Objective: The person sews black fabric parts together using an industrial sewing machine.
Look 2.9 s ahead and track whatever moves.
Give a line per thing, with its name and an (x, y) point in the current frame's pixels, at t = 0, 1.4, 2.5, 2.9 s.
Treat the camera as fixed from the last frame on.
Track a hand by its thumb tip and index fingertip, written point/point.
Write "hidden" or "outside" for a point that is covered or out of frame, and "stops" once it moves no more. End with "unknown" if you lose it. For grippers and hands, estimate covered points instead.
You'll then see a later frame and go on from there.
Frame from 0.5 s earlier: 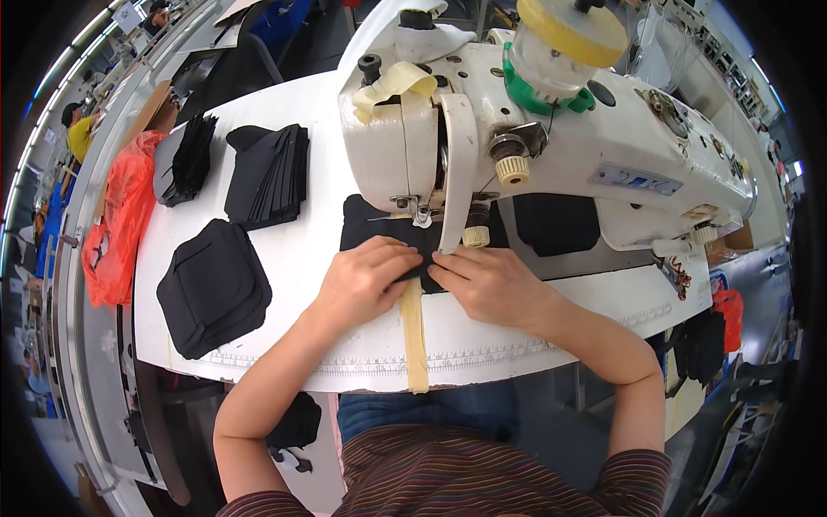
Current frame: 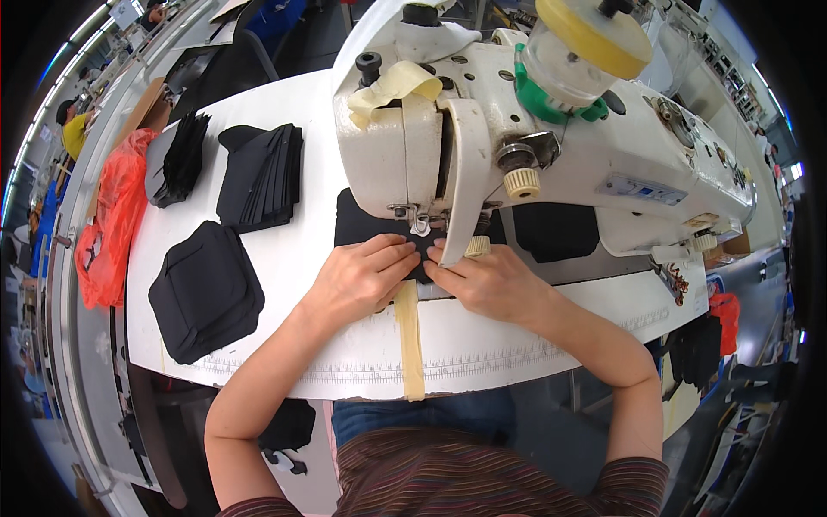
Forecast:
large black fabric panel: (415, 240) (414, 201) (455, 212) (233, 204)
left hand: (400, 275)/(413, 255) (392, 261)/(410, 242) (350, 172)/(345, 149) (152, 216)/(151, 214)
right hand: (448, 278)/(434, 264) (452, 256)/(435, 243) (557, 248)/(552, 236) (571, 246)/(566, 231)

